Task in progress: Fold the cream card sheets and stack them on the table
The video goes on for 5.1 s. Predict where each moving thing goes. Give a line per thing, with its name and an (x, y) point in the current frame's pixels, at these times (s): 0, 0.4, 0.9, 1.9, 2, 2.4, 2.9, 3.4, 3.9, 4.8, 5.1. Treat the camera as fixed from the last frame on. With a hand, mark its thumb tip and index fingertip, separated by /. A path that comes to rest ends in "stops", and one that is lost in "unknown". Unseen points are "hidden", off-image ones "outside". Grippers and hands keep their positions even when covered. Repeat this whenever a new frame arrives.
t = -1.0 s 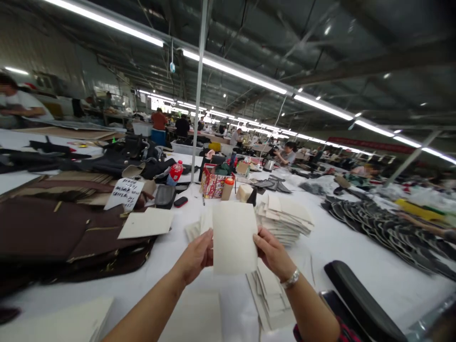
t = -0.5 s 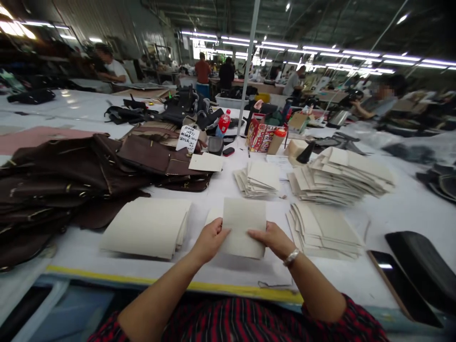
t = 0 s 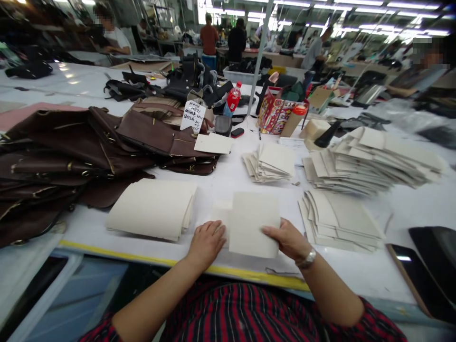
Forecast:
square grey-cream card: (254, 224) (249, 226) (236, 224) stops
left hand: (222, 240)/(225, 229) (214, 241)/(219, 232) (207, 250)/(215, 245) (204, 256)/(216, 246) (205, 257)/(217, 247) (216, 254)/(219, 250) (220, 252)/(220, 251) (222, 252)/(221, 252) stops
right hand: (264, 228)/(258, 221) (257, 230)/(256, 229) (242, 228)/(240, 222) (240, 230)/(239, 223) (241, 230)/(239, 223) (240, 228)/(241, 222) (252, 239)/(256, 237) (254, 240)/(257, 235) (253, 248)/(257, 235) stops

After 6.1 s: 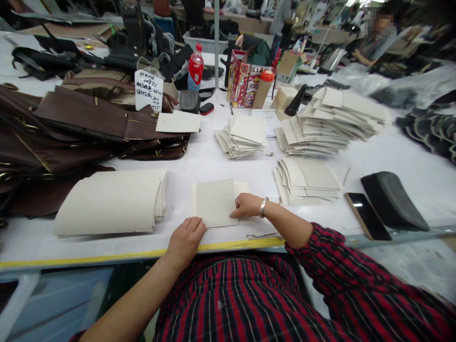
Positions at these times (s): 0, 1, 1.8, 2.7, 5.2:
square grey-cream card: (216, 202) (221, 212) (230, 226) (221, 227) (303, 178)
wide cream card sheet: (194, 200) (194, 200) (194, 200) (194, 200) (293, 172)
left hand: (205, 230)/(205, 230) (222, 233)/(227, 224) (207, 210)/(200, 193) (208, 205)/(211, 191) unknown
right hand: (231, 217)/(241, 216) (229, 189)/(236, 194) (227, 190)/(235, 196) (229, 186)/(235, 189) (349, 169)/(348, 165)

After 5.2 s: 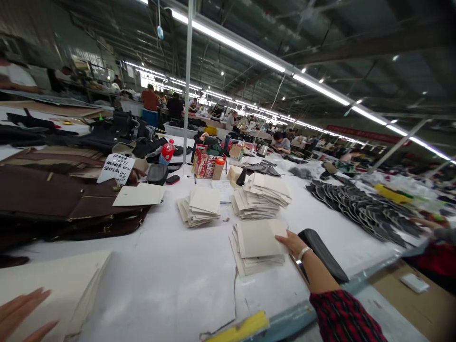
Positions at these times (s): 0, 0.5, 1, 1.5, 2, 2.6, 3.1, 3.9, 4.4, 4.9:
square grey-cream card: (259, 238) (267, 239) (267, 232) stops
wide cream card sheet: (242, 239) (254, 239) (256, 235) stops
wide cream card sheet: (46, 294) (46, 294) (46, 294) outside (172, 275) hidden hidden hidden hidden hidden
right hand: (278, 234)/(278, 230) (265, 252)/(266, 255) (230, 243)/(226, 238) (188, 256)/(185, 260) (200, 209)/(203, 200) (205, 204)/(205, 206) (207, 195)/(209, 195) (206, 196)/(211, 190) (211, 192)/(214, 189) (206, 190)/(210, 187)

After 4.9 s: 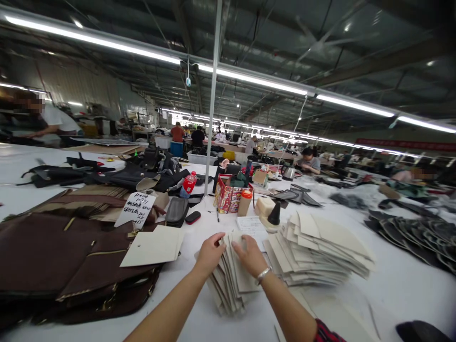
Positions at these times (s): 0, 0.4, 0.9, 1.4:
stack of small cream cards: (231, 273) (216, 283) (227, 290) (231, 290)
left hand: (224, 245)/(225, 233) (219, 248)/(222, 239) (237, 259)/(238, 243) (242, 256)/(243, 244)
right hand: (236, 246)/(241, 238) (225, 278)/(234, 244) (244, 277)/(240, 248) (249, 269)/(249, 255)

